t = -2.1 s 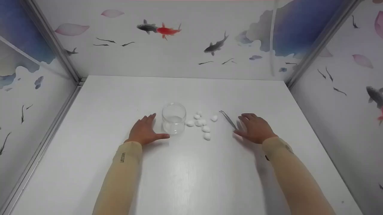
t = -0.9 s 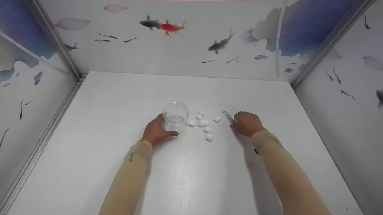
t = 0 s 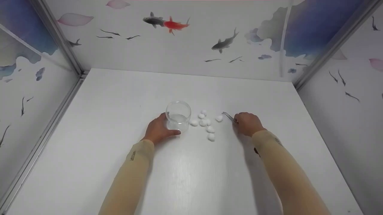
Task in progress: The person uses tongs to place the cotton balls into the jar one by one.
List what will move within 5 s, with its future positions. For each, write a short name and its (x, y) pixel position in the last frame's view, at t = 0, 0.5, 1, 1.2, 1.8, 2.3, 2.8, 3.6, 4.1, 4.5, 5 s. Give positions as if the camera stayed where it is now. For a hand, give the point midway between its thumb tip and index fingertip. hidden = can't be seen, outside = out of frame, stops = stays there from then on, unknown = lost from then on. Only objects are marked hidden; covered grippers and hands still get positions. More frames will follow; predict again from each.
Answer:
metal tweezers: (230, 118) (234, 118) (232, 120) (232, 120) (229, 121) (227, 122) (228, 121) (221, 112) (202, 105) (193, 111) (215, 122)
white cotton ball: (219, 119) (219, 119) (219, 119) (219, 119) (219, 119) (219, 119) (219, 119) (212, 110) (192, 104) (179, 127) (179, 127)
right hand: (238, 123) (241, 122) (238, 124) (238, 125) (235, 124) (234, 126) (237, 124) (229, 114) (212, 108) (203, 113) (225, 124)

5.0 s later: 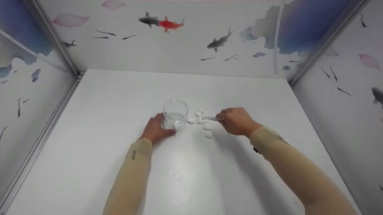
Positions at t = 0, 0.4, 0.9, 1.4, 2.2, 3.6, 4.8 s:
metal tweezers: (212, 119) (220, 132) (218, 134) (218, 133) (205, 106) (207, 106) (216, 125)
white cotton ball: (208, 134) (208, 134) (208, 134) (208, 134) (197, 106) (183, 123) (183, 123)
right hand: (222, 121) (230, 134) (228, 137) (226, 134) (215, 108) (217, 109) (225, 128)

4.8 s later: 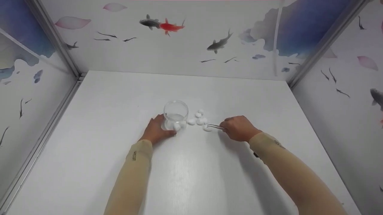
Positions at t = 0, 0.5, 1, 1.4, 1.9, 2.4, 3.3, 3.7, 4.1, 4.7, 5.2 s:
metal tweezers: (216, 126) (215, 127) (215, 128) (214, 128) (216, 119) (197, 103) (191, 109) (211, 111) (216, 119) (213, 121) (213, 122)
white cotton ball: (207, 128) (207, 128) (207, 128) (206, 128) (209, 119) (189, 103) (170, 115) stops
right hand: (225, 130) (225, 131) (223, 131) (222, 130) (224, 120) (207, 106) (203, 110) (220, 115) (225, 122) (221, 124) (222, 125)

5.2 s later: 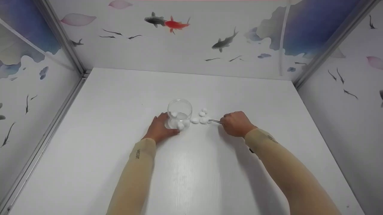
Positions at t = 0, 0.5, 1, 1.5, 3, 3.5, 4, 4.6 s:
metal tweezers: (217, 121) (221, 118) (220, 115) (213, 103) (201, 105) (215, 117) (213, 120) (211, 122)
white cotton ball: (208, 121) (211, 118) (210, 115) (203, 102) (186, 122) stops
right hand: (226, 124) (230, 121) (230, 118) (223, 107) (213, 108) (224, 120) (221, 123) (220, 125)

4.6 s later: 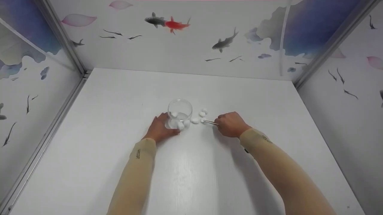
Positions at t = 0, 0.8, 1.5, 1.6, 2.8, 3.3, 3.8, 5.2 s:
metal tweezers: (211, 122) (216, 116) (204, 101) (201, 102) (195, 111) (207, 109) (210, 116) (204, 120)
white cotton ball: (204, 121) (207, 115) (195, 99) (192, 100) hidden hidden hidden hidden
right hand: (220, 125) (225, 119) (214, 104) (210, 105) (206, 113) (216, 112) (219, 119) (215, 122)

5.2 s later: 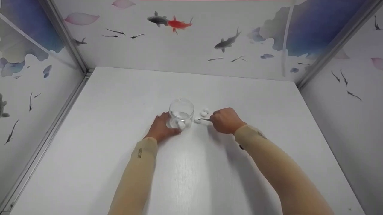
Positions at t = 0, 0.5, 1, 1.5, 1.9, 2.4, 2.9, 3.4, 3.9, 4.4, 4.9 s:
metal tweezers: (206, 119) (213, 113) (208, 102) (201, 104) (196, 108) (200, 106) (212, 109) (215, 115) (217, 112) (213, 111) (213, 111)
white cotton ball: (197, 119) (203, 112) (199, 101) (192, 104) (187, 108) hidden hidden hidden hidden hidden hidden
right hand: (217, 122) (222, 115) (220, 105) (214, 106) (209, 109) (213, 107) (222, 111) (225, 118) (226, 115) stops

